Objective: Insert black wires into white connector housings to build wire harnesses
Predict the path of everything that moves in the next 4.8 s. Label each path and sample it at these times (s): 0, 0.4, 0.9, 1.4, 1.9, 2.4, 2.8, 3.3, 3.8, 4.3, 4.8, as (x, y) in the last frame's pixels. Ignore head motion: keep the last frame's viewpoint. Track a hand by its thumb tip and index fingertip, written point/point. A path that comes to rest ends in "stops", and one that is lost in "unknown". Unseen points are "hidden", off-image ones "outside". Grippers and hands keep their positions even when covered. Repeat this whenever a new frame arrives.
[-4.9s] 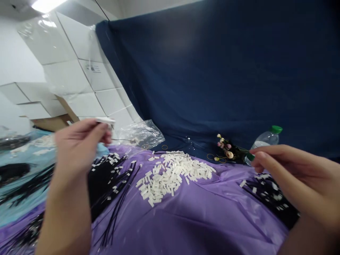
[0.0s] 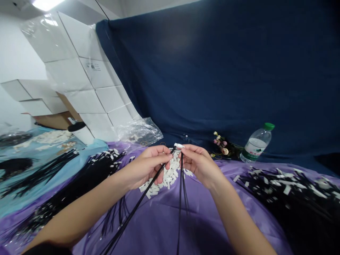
black wire bundle with white connector: (164, 167) (168, 171) (180, 170) (186, 159) (166, 155) (179, 166) (196, 172) (193, 174) (193, 174) (193, 174) (191, 172)
small white connector housing: hidden hidden hidden hidden (199, 162) (198, 145) (193, 144) (195, 144) (194, 146) (194, 145) (190, 140)
left hand: (175, 155)/(170, 156) (179, 153)/(175, 155) (183, 149)/(183, 142) (184, 135)/(183, 133) (165, 134)/(165, 135) (169, 132)/(165, 142) (191, 140)/(188, 149) (194, 142)/(192, 148) (191, 138)/(190, 146) (197, 144)/(194, 148) (190, 138)/(187, 142)
right hand: (180, 148)/(178, 150) (185, 145)/(184, 146) (188, 147)/(189, 145) (192, 142)/(191, 145) (193, 163)/(194, 163) (198, 147)/(195, 143) (194, 144)/(193, 142) (196, 143)/(197, 141) (195, 149)/(191, 145) (196, 149)/(195, 132) (190, 155)/(190, 160)

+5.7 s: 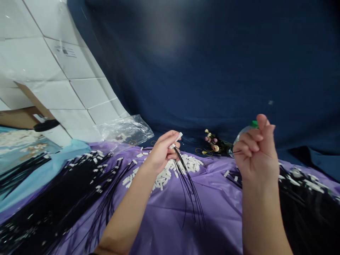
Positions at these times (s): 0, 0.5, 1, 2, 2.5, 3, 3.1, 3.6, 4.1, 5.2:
black wire bundle with white connector: (185, 172) (185, 171) (186, 173) (184, 178) (184, 178) (186, 173) (187, 171) (183, 177) (185, 179) (178, 170)
small white connector housing: (180, 135) (179, 137) (182, 138) (184, 146) (185, 146) (178, 138) (176, 136) (178, 136) (182, 137) (172, 134)
left hand: (181, 133)/(178, 140) (180, 133)/(178, 140) (184, 136)/(180, 144) (189, 144)/(183, 150) (189, 145)/(184, 151) (181, 135)/(178, 142) (179, 133)/(176, 139) (184, 135)/(179, 142) (186, 138)/(183, 145) (177, 132)/(172, 139)
right hand: (260, 124)/(253, 120) (196, 144)/(195, 148) (198, 143)/(196, 146) (197, 148)/(195, 147) (197, 149)/(195, 148) (202, 145)/(201, 140) (195, 152)/(192, 151) (185, 152)/(182, 153) (185, 150)/(185, 154) (256, 125)/(251, 125)

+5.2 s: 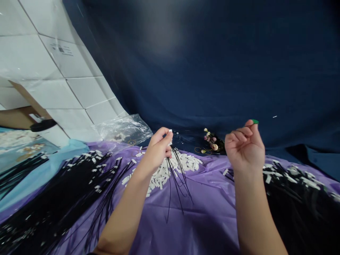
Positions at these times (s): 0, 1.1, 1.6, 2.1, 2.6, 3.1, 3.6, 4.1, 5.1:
black wire bundle with white connector: (177, 169) (185, 174) (185, 174) (183, 176) (184, 176) (179, 167) (180, 171) (172, 172) (174, 174)
small white connector housing: (171, 132) (184, 140) (185, 140) (188, 142) (186, 139) (166, 130) (174, 133) (176, 133) (178, 135)
left hand: (176, 131)/(171, 138) (187, 139)/(185, 144) (187, 140)/(185, 144) (191, 145)/(191, 147) (189, 139)/(187, 142) (166, 127)/(167, 132) (173, 132)/(175, 135) (173, 132)/(176, 133) (174, 133)/(179, 135)
right hand: (254, 123)/(249, 123) (200, 143)/(197, 146) (198, 145)/(197, 151) (201, 143)/(200, 151) (198, 144)/(197, 142) (190, 155)/(188, 159) (179, 151)/(178, 156) (179, 155)/(177, 155) (180, 159)/(173, 156)

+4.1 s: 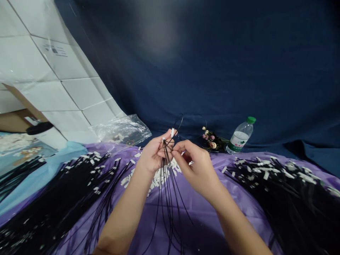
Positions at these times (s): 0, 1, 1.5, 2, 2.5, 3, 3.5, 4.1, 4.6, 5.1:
black wire bundle with white connector: (169, 171) (171, 173) (174, 166) (179, 167) (183, 175) (182, 176) (181, 176) (181, 176) (177, 170) (179, 171)
small white connector housing: (173, 132) (175, 134) (169, 133) (165, 132) (183, 139) (184, 141) (184, 143) (183, 144) (171, 134) (170, 134)
left hand: (170, 132)/(173, 133) (171, 133)/(176, 134) (169, 133)/(167, 135) (167, 129)/(165, 135) (185, 136)/(184, 141) (186, 139)/(185, 141) (187, 140)/(184, 145) (186, 141)/(183, 147) (172, 131)/(171, 137) (171, 131)/(171, 137)
right hand: (176, 154)/(174, 154) (177, 158)/(170, 156) (215, 136)/(213, 135) (208, 151)/(211, 139) (191, 141)/(189, 142) (193, 142)/(191, 143) (196, 144)/(190, 142) (193, 143)/(188, 142) (201, 141)/(200, 136) (183, 156)/(180, 157)

